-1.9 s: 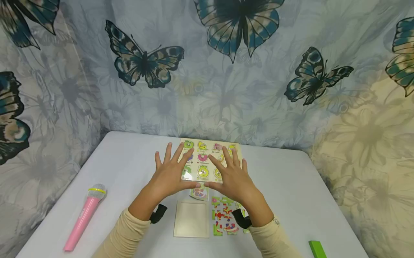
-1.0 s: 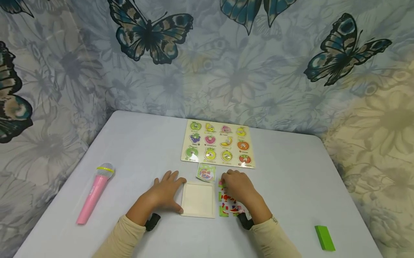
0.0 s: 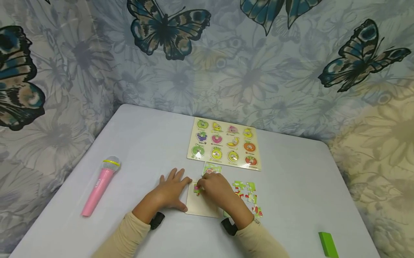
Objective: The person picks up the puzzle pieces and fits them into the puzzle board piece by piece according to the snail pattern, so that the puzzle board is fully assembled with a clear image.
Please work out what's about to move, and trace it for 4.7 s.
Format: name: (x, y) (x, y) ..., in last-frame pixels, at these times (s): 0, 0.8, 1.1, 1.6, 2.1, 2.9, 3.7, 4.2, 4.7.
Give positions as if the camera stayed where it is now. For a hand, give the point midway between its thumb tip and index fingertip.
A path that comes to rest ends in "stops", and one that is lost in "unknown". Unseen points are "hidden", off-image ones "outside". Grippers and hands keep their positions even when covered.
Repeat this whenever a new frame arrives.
green edge puzzle piece with clouds: (239, 186) (239, 186) (239, 185) (239, 185) (236, 183) (206, 188) stops
right hand: (205, 189) (206, 189) (231, 187) (248, 188) (244, 186) (212, 191) (238, 189) (259, 191) (259, 190)

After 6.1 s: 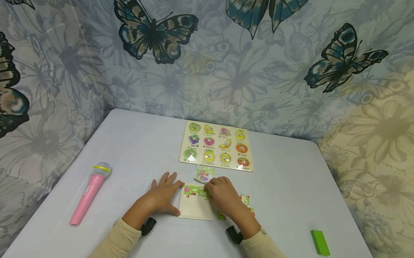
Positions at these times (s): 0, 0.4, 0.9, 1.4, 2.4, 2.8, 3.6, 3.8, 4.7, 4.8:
green and red edge puzzle piece: hidden hidden (221, 199) (221, 199) (186, 199) stops
red snail-shell center puzzle piece: (231, 198) (231, 198) (231, 198) (231, 198) (231, 198) (231, 198) (231, 197) (232, 198) (221, 198) (213, 198)
right hand: (212, 194) (214, 193) (227, 200) (227, 201) (194, 200) (194, 199) (237, 199) (240, 200) (229, 200) (221, 200)

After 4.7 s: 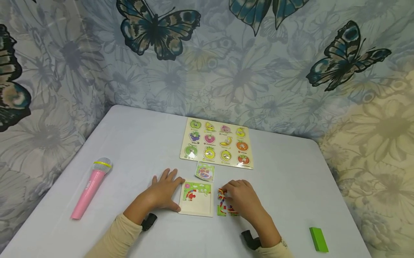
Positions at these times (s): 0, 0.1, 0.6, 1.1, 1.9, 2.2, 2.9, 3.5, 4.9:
red snail-shell center puzzle piece: (222, 195) (214, 196) (197, 197) stops
green edge puzzle piece with snail face: (244, 196) (244, 196) (244, 196) (244, 196) (244, 195) (244, 196) (245, 196) (245, 195) (205, 197)
right hand: (229, 197) (222, 197) (203, 197) (204, 198) (248, 199) (249, 200) (250, 200) (250, 199) (212, 201)

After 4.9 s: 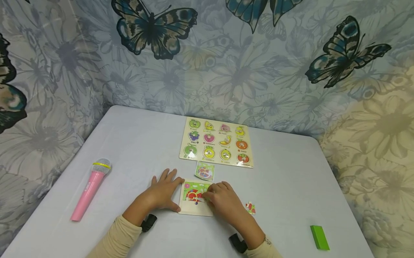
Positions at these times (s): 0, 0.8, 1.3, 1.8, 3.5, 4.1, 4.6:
green corner puzzle piece with pink trim: hidden (222, 210) (221, 209) (199, 204) (186, 205) stops
purple and red striped puzzle piece: hidden hidden hidden hidden (232, 207) (233, 209) (212, 203)
right hand: (211, 200) (231, 211) (231, 211) (207, 204) (238, 207) (242, 210) (220, 206)

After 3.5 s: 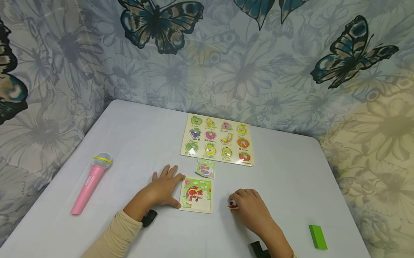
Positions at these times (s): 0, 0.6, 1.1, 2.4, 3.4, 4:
purple and red striped puzzle piece: (233, 205) (234, 207) (213, 201) (196, 203) stops
right hand: (239, 205) (243, 208) (221, 204) (219, 203) (257, 209) unknown

